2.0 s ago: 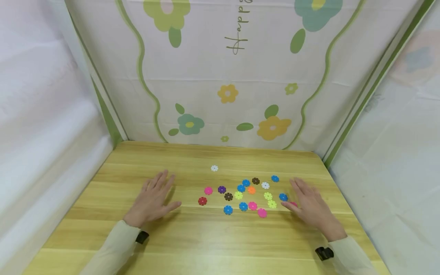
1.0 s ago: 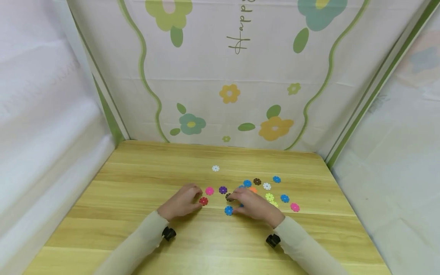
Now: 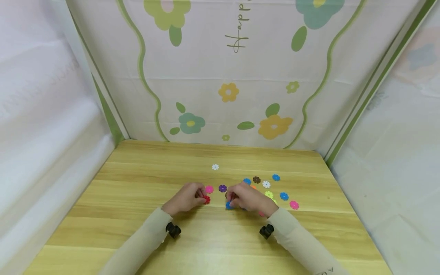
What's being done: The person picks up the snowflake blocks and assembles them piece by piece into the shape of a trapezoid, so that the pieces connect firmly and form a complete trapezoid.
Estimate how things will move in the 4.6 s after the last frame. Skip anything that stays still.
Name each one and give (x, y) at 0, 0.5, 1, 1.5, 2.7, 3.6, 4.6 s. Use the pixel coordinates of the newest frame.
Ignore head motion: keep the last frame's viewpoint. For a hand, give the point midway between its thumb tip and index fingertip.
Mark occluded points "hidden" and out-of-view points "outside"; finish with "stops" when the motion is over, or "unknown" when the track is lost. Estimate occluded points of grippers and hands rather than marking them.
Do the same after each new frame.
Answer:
red snowflake block: (206, 199) (214, 196) (217, 195) (219, 196) (209, 199) (197, 197) (210, 197)
blue snowflake block: (229, 205) (232, 191) (229, 189) (227, 190) (215, 193) (203, 192) (215, 192)
pink snowflake block: (210, 189) (210, 189) (210, 189) (210, 189) (210, 189) (211, 190) (223, 188)
left hand: (205, 202) (213, 196) (217, 193) (218, 194) (208, 198) (196, 196) (209, 196)
right hand: (228, 206) (233, 192) (231, 190) (229, 192) (225, 186) (210, 191) (225, 188)

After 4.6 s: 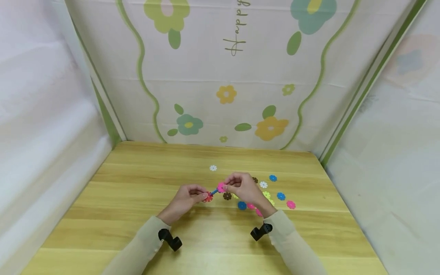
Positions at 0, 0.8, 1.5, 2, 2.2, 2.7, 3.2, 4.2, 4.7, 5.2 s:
red snowflake block: (208, 197) (212, 202) (212, 214) stops
blue snowflake block: (214, 192) (218, 198) (215, 206) stops
pink snowflake block: (221, 187) (223, 192) (220, 201) stops
blue snowflake block: (242, 205) (242, 205) (242, 205) (242, 205) (242, 204) (234, 194) (226, 190) (224, 194) (221, 192) (221, 191)
left hand: (207, 196) (213, 198) (220, 202) (218, 202) stops
right hand: (223, 188) (224, 193) (230, 200) (240, 208) (241, 208) (235, 193) (227, 190) (229, 193) (253, 203) (252, 209)

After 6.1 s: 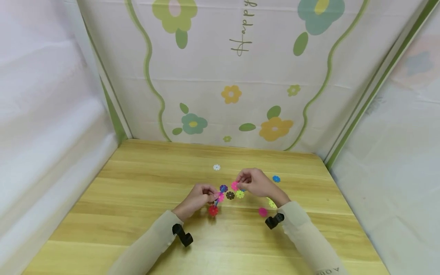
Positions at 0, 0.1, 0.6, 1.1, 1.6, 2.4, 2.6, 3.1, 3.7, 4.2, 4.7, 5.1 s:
pink snowflake block: (235, 186) (232, 183) (228, 182) (225, 186) (227, 185) (226, 184) (226, 185) (226, 185) stops
pink snowflake block: (263, 212) (263, 212) (263, 212) (263, 212) (263, 212) (263, 212) (263, 211) (256, 197) (235, 177) (229, 179) stops
right hand: (237, 187) (234, 184) (229, 182) (226, 186) (239, 182) (262, 212) (262, 214) (255, 198) (235, 179) (230, 180) (230, 182) (230, 183)

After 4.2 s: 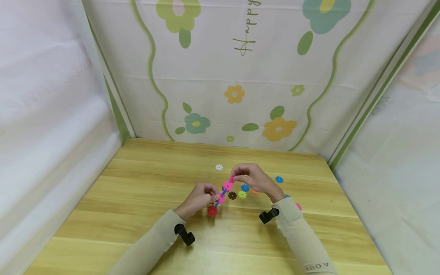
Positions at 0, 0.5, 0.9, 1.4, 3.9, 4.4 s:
red snowflake block: (212, 211) (211, 211) (212, 212) (211, 212) (212, 221) (217, 220)
blue snowflake block: (217, 204) (216, 204) (216, 205) (216, 205) (215, 213) (219, 212)
pink snowflake block: (232, 180) (233, 181) (233, 182) (233, 184) (241, 178) (230, 185)

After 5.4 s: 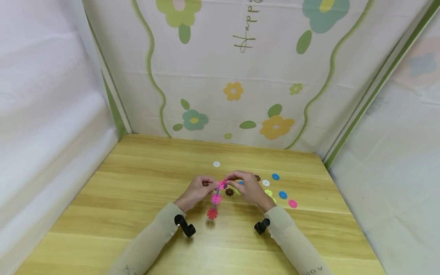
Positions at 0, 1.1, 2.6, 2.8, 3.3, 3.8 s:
red snowflake block: (212, 214) (203, 210) (218, 221) (217, 224) stops
blue snowflake block: (214, 206) (205, 202) (217, 214) (216, 216) stops
pink snowflake block: (216, 199) (205, 195) (216, 207) (214, 208) (212, 211) (211, 211)
blue snowflake block: (218, 192) (206, 188) (214, 200) (213, 201) (210, 204) (210, 203)
pink snowflake block: (221, 186) (208, 181) (213, 193) (212, 195) (208, 197) (208, 196)
pink snowflake block: (224, 182) (212, 177) (216, 186) (214, 188) (211, 191) (211, 190)
purple snowflake block: hidden (224, 176) (221, 181) (220, 184) (215, 184) (214, 184)
left hand: (217, 186) (206, 183) (217, 182) (217, 184) (214, 186) (213, 185)
right hand: (226, 183) (224, 177) (219, 180) (217, 182) (220, 166) (216, 166)

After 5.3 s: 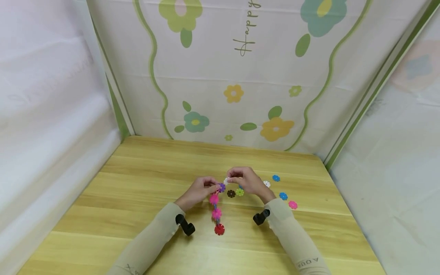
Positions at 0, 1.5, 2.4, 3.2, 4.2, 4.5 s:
pink snowflake block: (214, 199) (211, 199) (211, 199) (209, 199) (210, 206) (206, 205)
pink snowflake block: (217, 193) (214, 193) (214, 193) (212, 193) (212, 200) (208, 198)
purple snowflake block: (221, 188) (218, 188) (217, 187) (216, 188) (214, 193) (210, 192)
white snowflake block: (225, 181) (221, 181) (221, 180) (220, 181) (217, 186) (213, 183)
brown snowflake block: (231, 193) (231, 193) (227, 176) (224, 177) (220, 181) (216, 179)
left hand: (220, 189) (215, 189) (216, 188) (215, 188) (220, 180) (214, 178)
right hand: (226, 182) (230, 196) (229, 176) (224, 175) (233, 184) (240, 193)

